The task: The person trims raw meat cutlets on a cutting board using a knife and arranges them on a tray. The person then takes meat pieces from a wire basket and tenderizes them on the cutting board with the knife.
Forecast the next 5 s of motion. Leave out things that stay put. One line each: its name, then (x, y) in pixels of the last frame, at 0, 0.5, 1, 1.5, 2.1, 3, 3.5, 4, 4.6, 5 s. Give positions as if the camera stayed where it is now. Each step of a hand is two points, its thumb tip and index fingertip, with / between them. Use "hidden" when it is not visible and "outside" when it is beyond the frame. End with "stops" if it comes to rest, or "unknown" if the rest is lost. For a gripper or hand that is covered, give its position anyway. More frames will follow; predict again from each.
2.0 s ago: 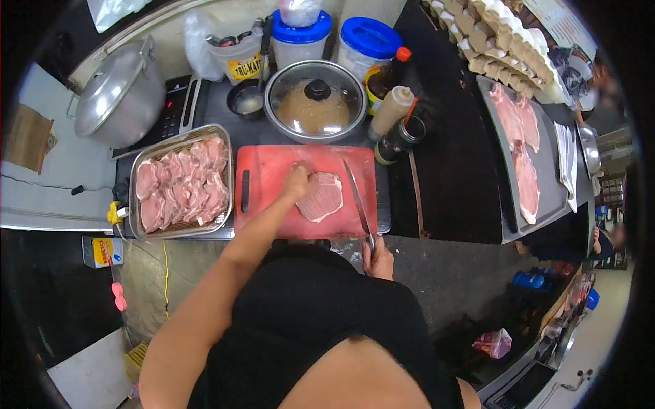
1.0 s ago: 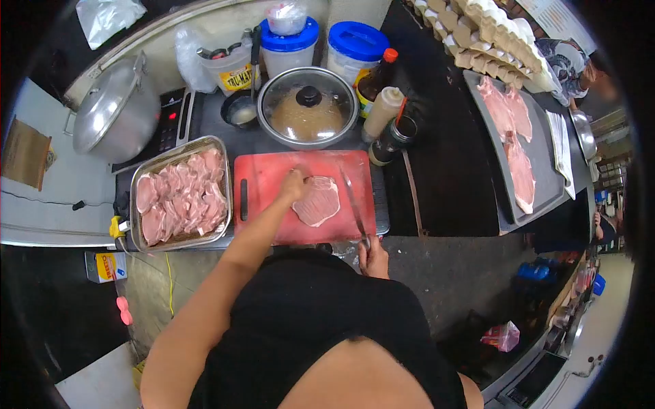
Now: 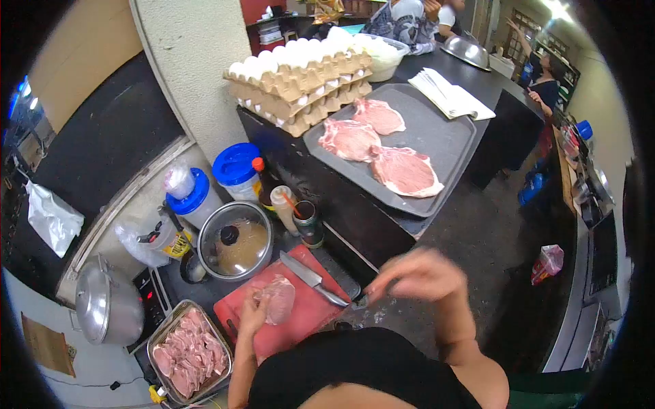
raw pork cutlet: (275, 300) (266, 266) (277, 266) (282, 258) (378, 115) (426, 147) (430, 146) (430, 146) (424, 144) (424, 144)
yellow-covered notepad: (450, 95) (449, 94) (448, 89) (467, 97) (484, 107) (417, 238) (421, 240) (421, 240) (426, 243) hidden
left hand: (268, 296)/(262, 295) (257, 259)/(247, 258) (268, 260)/(257, 260) (269, 251)/(259, 253) (380, 75)/(368, 75) (424, 128)/(409, 115) (419, 140)/(414, 126) (409, 142)/(416, 131) (232, 255)/(231, 242) (225, 282)/(223, 271)
right hand: (397, 290)/(377, 288) (482, 120)/(488, 113) (477, 104)/(480, 101) (483, 116)/(483, 120) (505, 126)/(499, 125) (410, 253)/(416, 250) (465, 211)/(465, 204) (457, 198)/(472, 190) (435, 225)/(431, 228) (405, 248)/(400, 256)

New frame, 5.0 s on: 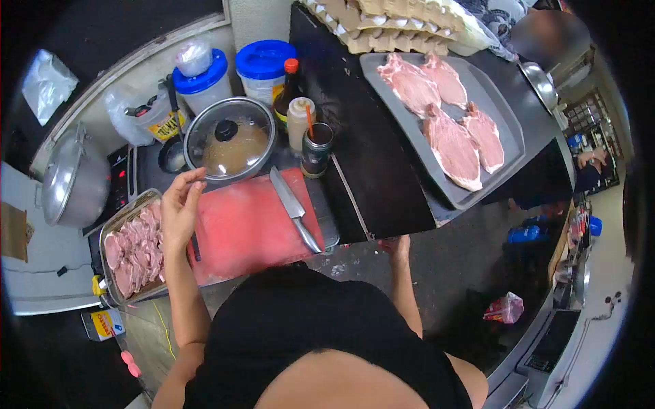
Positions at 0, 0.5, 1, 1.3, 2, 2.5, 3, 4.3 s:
steel kitchen knife: (295, 211) (295, 211) (294, 209) (298, 204) (303, 210) (296, 219) (275, 229) (261, 241)
raw pork cutlet: (113, 251) (113, 251) (113, 251) (110, 253) (161, 206) (246, 212) (237, 215) (237, 215)
left hand: (200, 184)/(203, 170) (189, 192)/(190, 182) (155, 238)/(155, 238) (121, 252)/(117, 253) (139, 204)/(141, 207) (231, 216)/(221, 208) (218, 219)/(209, 214) (215, 231)/(214, 227)
right hand: (403, 223)/(392, 227) (404, 233)/(398, 229) (295, 238)/(300, 237) (294, 231)/(297, 208) (298, 232)/(304, 213) (299, 246)/(298, 229) (287, 253)/(291, 245) (277, 268)/(278, 257)

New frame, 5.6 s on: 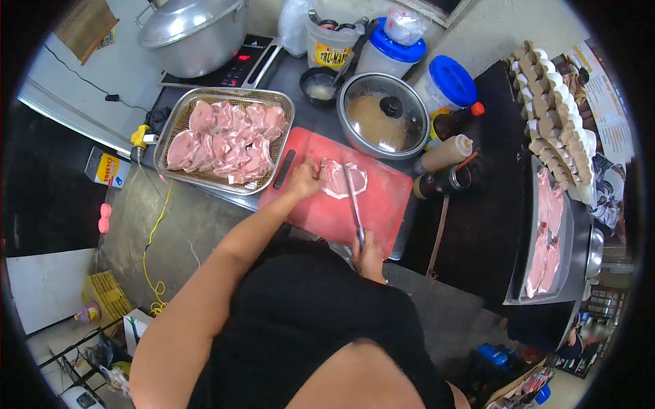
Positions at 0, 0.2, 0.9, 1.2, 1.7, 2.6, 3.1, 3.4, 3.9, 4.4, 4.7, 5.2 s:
steel kitchen knife: (354, 204) (348, 207) (356, 206) (356, 207) (366, 205) (378, 203) (373, 209) (371, 210) (376, 209) (382, 206) (378, 207) (359, 211)
left hand: (322, 179)/(314, 172) (324, 177)/(318, 170) (322, 180)/(328, 165) stops
right hand: (354, 239)/(363, 233) (354, 238)/(362, 234) (358, 238)/(366, 235) (360, 238)/(367, 235) (363, 238)/(372, 232) (371, 238)/(379, 233) (371, 239)/(380, 236) (374, 238)/(381, 236) (372, 238)/(380, 234) (378, 238)/(386, 235) (375, 240)/(383, 235) (363, 242)/(370, 238)

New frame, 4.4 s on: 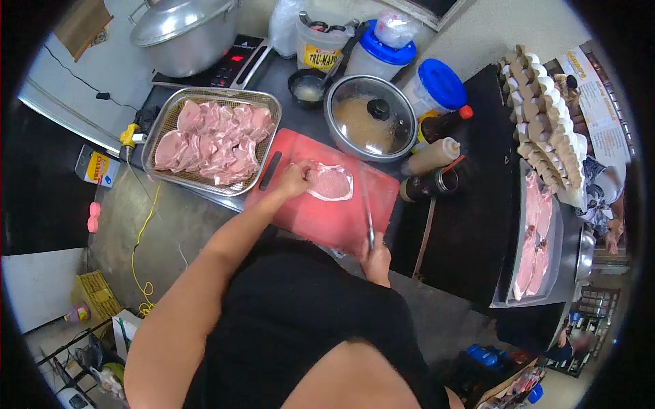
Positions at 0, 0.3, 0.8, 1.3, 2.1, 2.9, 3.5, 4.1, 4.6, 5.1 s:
steel kitchen knife: (367, 209) (364, 210) (345, 213) (356, 204) (337, 211) (345, 209) (354, 213) (407, 203) (356, 219) (355, 225)
raw pork cutlet: (330, 182) (329, 182) (329, 182) (328, 181) (329, 183) (330, 183) (333, 184) (351, 189) (344, 190) (339, 187)
left hand: (308, 182)/(313, 169) (308, 184)/(313, 171) (312, 183)/(316, 170) (310, 182)/(315, 169) (312, 181)/(314, 170) (310, 183)/(302, 175) (324, 171)/(327, 156) (353, 182)/(361, 184) (330, 182)/(325, 180) (315, 172)/(311, 171)
right hand: (363, 240)/(372, 237) (361, 243)/(368, 237) (348, 245)/(355, 240) (352, 242)/(360, 234) (342, 245)/(350, 239) (346, 241)/(354, 237) (355, 247)/(362, 244) (391, 236)/(394, 236) (359, 254)/(365, 250) (357, 259)/(365, 254)

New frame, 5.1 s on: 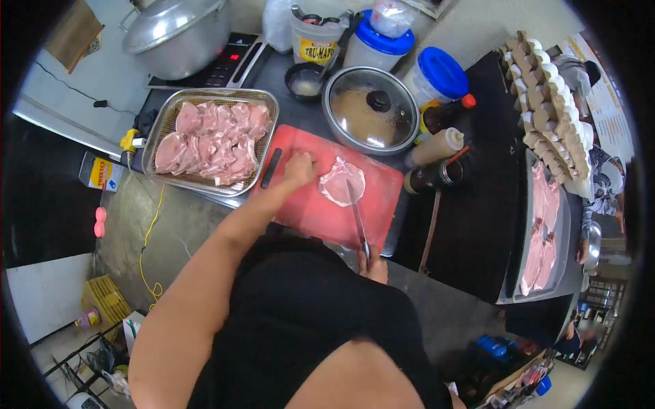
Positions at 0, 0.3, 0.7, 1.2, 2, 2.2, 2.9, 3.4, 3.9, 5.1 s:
steel kitchen knife: (358, 220) (349, 217) (348, 213) (350, 219) (356, 217) (340, 223) (357, 214) (359, 210) (377, 205) (378, 201)
left hand: (316, 167)/(312, 166) (319, 174)/(315, 174) (319, 181)/(315, 180) (319, 180)/(317, 180) (316, 179)/(314, 179) (317, 177)/(316, 177) (317, 197)/(330, 190) (320, 200)/(338, 191) (325, 201)/(341, 192) (326, 200)/(342, 192)
right hand: (361, 254)/(369, 249) (356, 249)/(363, 241) (351, 248)/(358, 241) (351, 254)/(359, 246) (354, 256)/(362, 249) (352, 258)/(359, 251) (358, 245)/(365, 239) (359, 240)/(367, 237) (371, 240)/(379, 239) (369, 240)/(378, 239)

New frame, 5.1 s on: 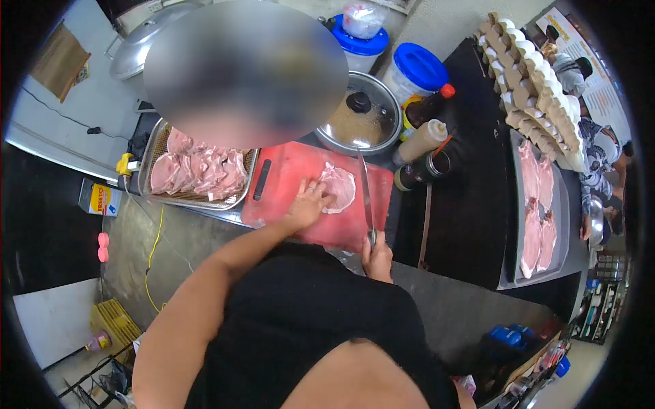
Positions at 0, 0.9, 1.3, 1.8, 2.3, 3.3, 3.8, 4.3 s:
steel kitchen knife: (367, 200) (368, 207) (362, 213) (373, 208) (352, 217) (350, 213) (339, 221) (355, 215)
left hand: (318, 205)/(333, 196) (324, 206)/(337, 191) (324, 207)/(339, 191) (324, 207)/(340, 193) (316, 217)/(335, 208) (311, 219)/(329, 210) (301, 204)/(313, 196) (307, 200)/(314, 194)
right hand: (362, 240)/(372, 238) (365, 241)/(374, 239) (363, 243)/(371, 242) (368, 241)/(377, 238) (357, 250)/(366, 246) (352, 252)/(360, 249) (347, 255)/(354, 251) (353, 246)/(361, 243)

